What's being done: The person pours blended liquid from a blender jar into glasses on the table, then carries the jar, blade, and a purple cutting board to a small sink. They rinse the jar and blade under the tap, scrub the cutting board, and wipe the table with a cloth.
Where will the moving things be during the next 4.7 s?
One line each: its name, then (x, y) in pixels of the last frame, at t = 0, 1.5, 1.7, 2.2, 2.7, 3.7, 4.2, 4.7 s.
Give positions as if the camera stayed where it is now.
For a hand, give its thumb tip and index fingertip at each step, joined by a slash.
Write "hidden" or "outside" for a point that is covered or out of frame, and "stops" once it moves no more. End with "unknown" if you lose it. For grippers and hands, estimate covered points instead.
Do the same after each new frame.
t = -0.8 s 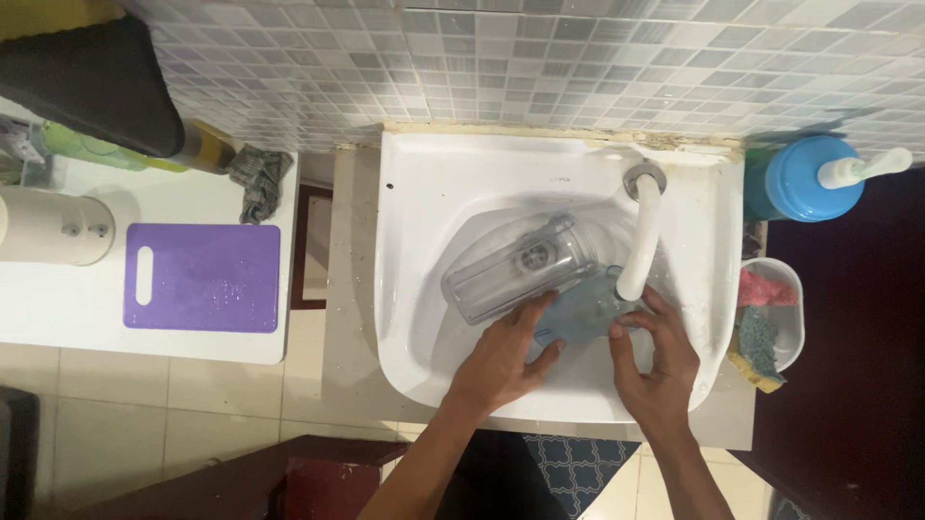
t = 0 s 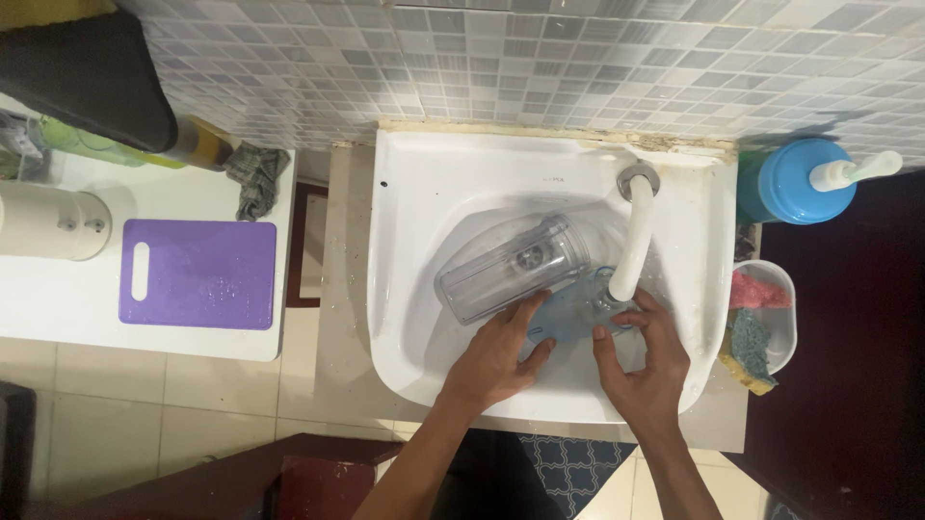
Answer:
translucent blue plastic cup: (578, 311) (555, 310) (547, 311) (541, 312) (555, 299) (559, 309) (571, 310) (594, 311)
left hand: (552, 344)/(544, 288) (539, 315)/(517, 284) (532, 311)/(505, 286) (544, 330)/(496, 306) (535, 344)/(548, 282) (550, 353)/(525, 282) (594, 350)/(562, 280) (593, 352)/(581, 271)
right hand: (600, 327)/(620, 319) (626, 299)/(611, 274) (618, 286)/(602, 260) (602, 310)/(587, 307) (615, 288)/(599, 268) (649, 286)/(627, 277) (637, 302)/(601, 297) (598, 323)/(621, 293)

